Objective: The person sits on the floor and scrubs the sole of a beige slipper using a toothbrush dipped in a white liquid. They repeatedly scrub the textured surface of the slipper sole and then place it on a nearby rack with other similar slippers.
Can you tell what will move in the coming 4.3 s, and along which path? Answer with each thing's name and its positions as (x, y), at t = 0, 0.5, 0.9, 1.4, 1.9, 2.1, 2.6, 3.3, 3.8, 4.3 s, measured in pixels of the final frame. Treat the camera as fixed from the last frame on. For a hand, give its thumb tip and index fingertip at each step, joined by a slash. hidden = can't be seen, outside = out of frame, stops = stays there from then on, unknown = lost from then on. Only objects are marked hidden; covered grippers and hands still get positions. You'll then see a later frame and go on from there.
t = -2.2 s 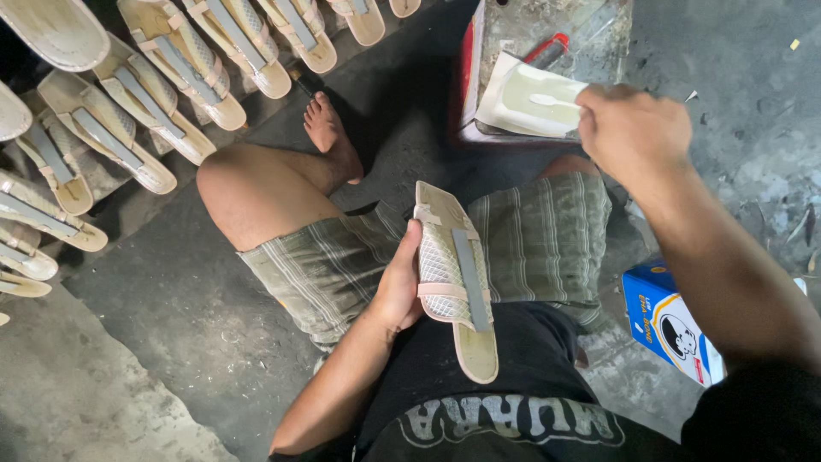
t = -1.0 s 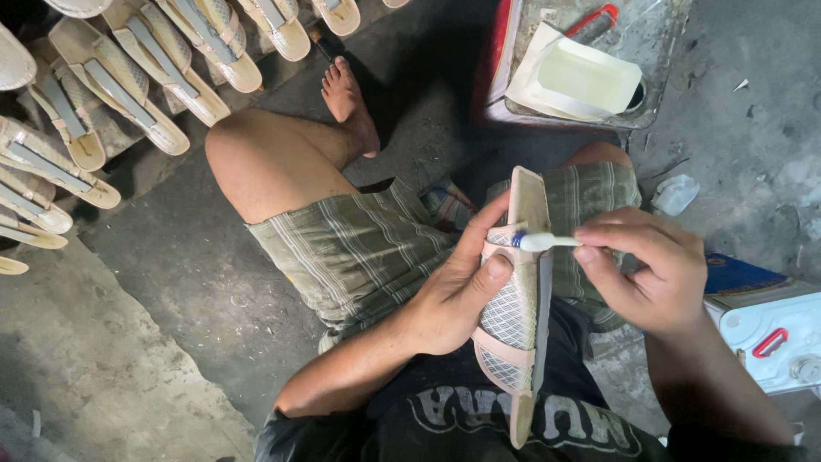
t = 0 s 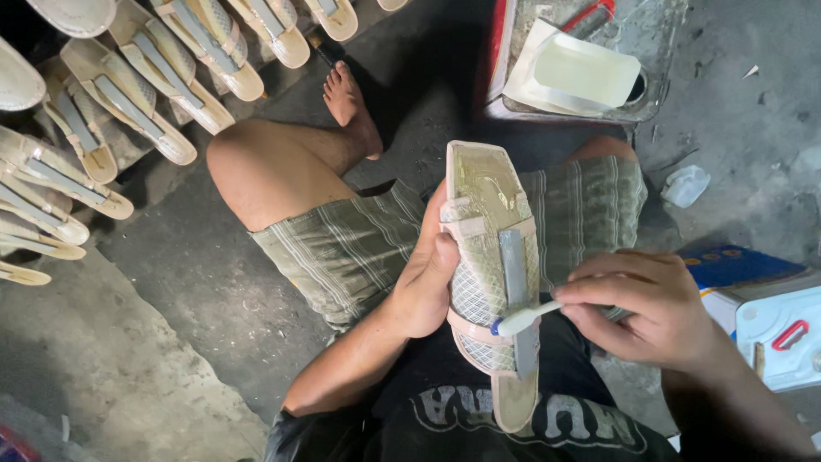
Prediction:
beige mesh slipper: (494, 276) (459, 228) (516, 159) (474, 142) (466, 184) (460, 181) (499, 187) (504, 192) (495, 180) (472, 177)
white and blue toothbrush: (559, 304) (564, 303) (630, 249) (584, 231) (651, 70) (628, 69) (612, 196) (576, 226) (576, 253) (562, 274)
left hand: (445, 242)/(465, 176) (390, 189)/(416, 140) (413, 175)/(440, 139) (439, 175)/(514, 172) (437, 207)/(483, 200) (429, 199)/(478, 199) (456, 214)/(505, 217) (476, 236)/(513, 251) (470, 236)/(517, 247) (457, 231)/(503, 226)
right hand: (562, 297)/(560, 283) (558, 315)/(556, 285) (559, 285)/(550, 260) (546, 255)/(549, 226) (643, 78)/(641, 66) (623, 66)/(617, 55) (612, 205)/(612, 181) (567, 225)/(577, 215) (562, 248)/(573, 241) (563, 270)/(564, 261)

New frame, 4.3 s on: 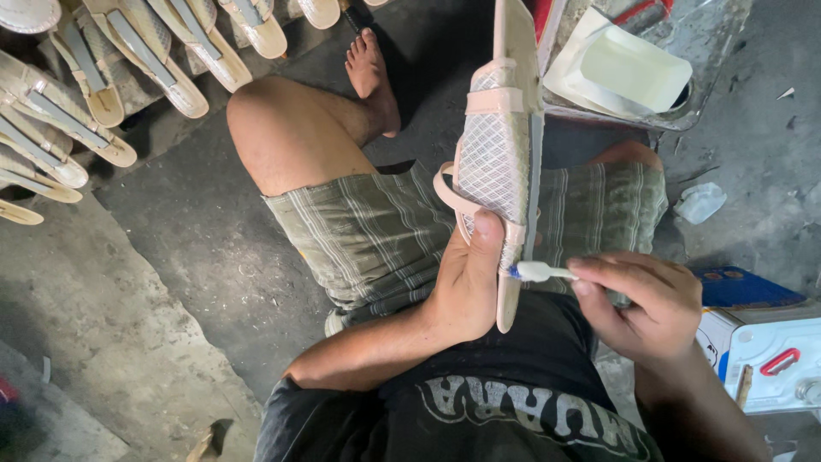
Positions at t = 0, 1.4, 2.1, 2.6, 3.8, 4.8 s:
beige mesh slipper: (500, 164) (519, 169) (506, 161) (486, 153) (485, 186) (513, 183)
white and blue toothbrush: (577, 275) (602, 259) (574, 285) (572, 315) (651, 95) (568, 273)
left hand: (480, 219)/(524, 219) (504, 225)/(538, 219) (489, 215)/(528, 199) (462, 190)/(517, 189) (500, 216)/(460, 154) (516, 246)/(511, 246)
right hand: (578, 271)/(582, 261) (598, 259)/(609, 249) (569, 283)/(581, 276) (545, 313)/(564, 286) (649, 82)/(651, 75) (562, 277)/(571, 264)

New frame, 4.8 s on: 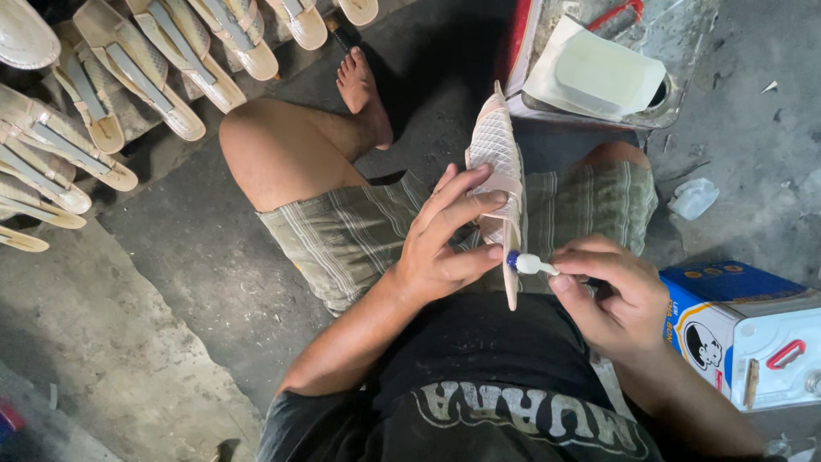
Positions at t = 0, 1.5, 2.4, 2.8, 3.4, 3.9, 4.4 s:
beige mesh slipper: (499, 186) (508, 280) (489, 240) (485, 234) (515, 257) (519, 259) (524, 262)
white and blue toothbrush: (559, 272) (617, 228) (653, 82) (671, 156) (589, 234) (596, 241) (605, 244)
left hand: (507, 248)/(498, 248) (519, 264)/(536, 181) (463, 192)/(481, 185) (460, 195)/(477, 191) (505, 243)/(514, 230) (508, 245)/(519, 236) (511, 250)/(522, 238)
right hand: (554, 276)/(562, 263) (609, 227)/(628, 216) (636, 71)/(637, 64) (675, 161)/(675, 153) (585, 234)/(594, 225) (588, 239)/(598, 232) (605, 244)/(613, 233)

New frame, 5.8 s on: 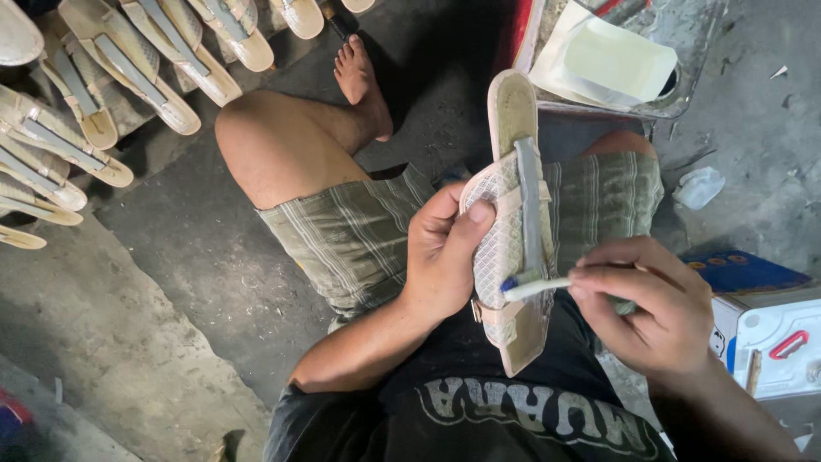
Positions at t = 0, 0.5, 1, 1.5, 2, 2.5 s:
beige mesh slipper: (512, 228) (485, 226) (481, 209) (503, 223) (492, 212) (487, 209)
white and blue toothbrush: (571, 281) (652, 62) (599, 228) (568, 245) (557, 292) (602, 316)
left hand: (481, 212)/(496, 205) (450, 209)/(477, 195) (458, 198)/(475, 190) (488, 221)/(501, 224) (472, 200)/(489, 199) (451, 195)/(476, 183)
right hand: (573, 277)/(580, 267) (640, 58)/(645, 54) (602, 234)/(598, 217) (562, 247)/(570, 235) (561, 289)/(565, 277) (599, 306)/(588, 281)

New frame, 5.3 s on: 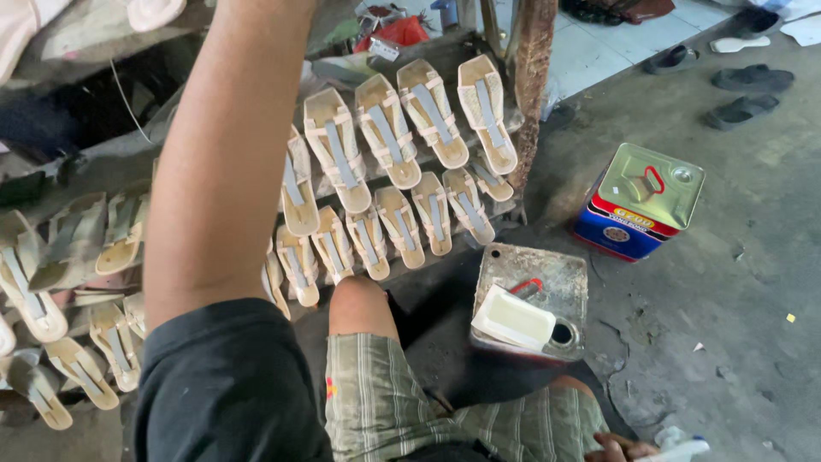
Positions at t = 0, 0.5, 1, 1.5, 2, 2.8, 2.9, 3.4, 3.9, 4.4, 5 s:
beige mesh slipper: hidden (360, 183) (448, 323) (463, 354) (444, 324) (464, 322) (465, 323) (468, 331) (473, 333) (483, 351) (493, 394)
white and blue toothbrush: (667, 454) (551, 346) (541, 353) (564, 293) (586, 324) (519, 362) (518, 362) (517, 377) (516, 383) (525, 369) (536, 373)
right hand: (607, 409)/(615, 415) (517, 349)/(528, 351) (507, 369)/(521, 370) (558, 297)/(559, 289) (585, 327)/(582, 321) (521, 365)/(521, 353) (519, 368)/(518, 355) (516, 380)/(518, 369) (516, 385)/(519, 373) (524, 368)/(527, 356) (538, 376)/(538, 361)

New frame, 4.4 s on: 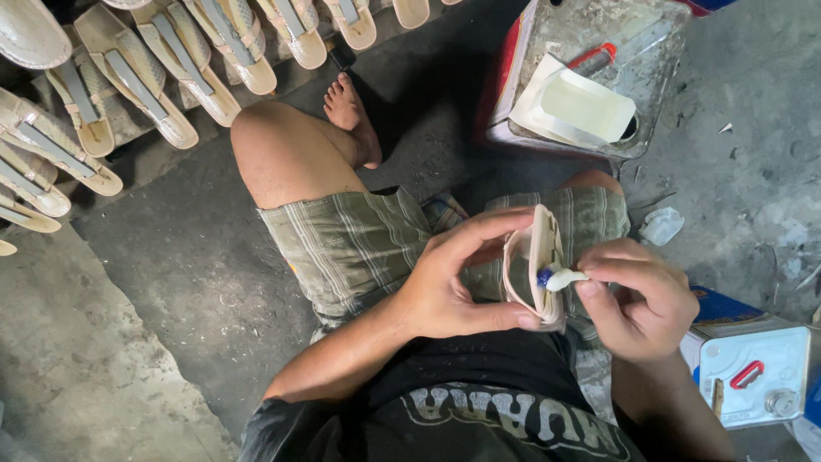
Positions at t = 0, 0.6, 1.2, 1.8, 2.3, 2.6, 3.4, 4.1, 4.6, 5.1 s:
beige mesh slipper: (539, 267) (548, 330) (478, 275) (483, 270) (509, 297) (514, 308) (517, 314) (472, 225) (516, 141) (462, 165)
white and blue toothbrush: (585, 276) (601, 287) (637, 122) (600, 201) (563, 250) (571, 236) (573, 239) (549, 302) (586, 244) (624, 147)
left hand: (528, 322)/(524, 220) (526, 335)/(543, 235) (438, 201)/(490, 212) (452, 208)/(481, 185) (491, 245)/(505, 198) (499, 256)/(513, 207) (491, 256)/(513, 207) (423, 178)/(447, 137) (429, 191)/(473, 175) (432, 190)/(486, 198)
right hand: (581, 271)/(592, 262) (600, 285)/(612, 276) (616, 111)/(622, 104) (601, 206)/(601, 195) (560, 249)/(568, 237) (571, 241)/(575, 231) (570, 245)/(575, 233) (556, 303)/(557, 285) (542, 258)/(534, 240) (611, 155)/(621, 144)

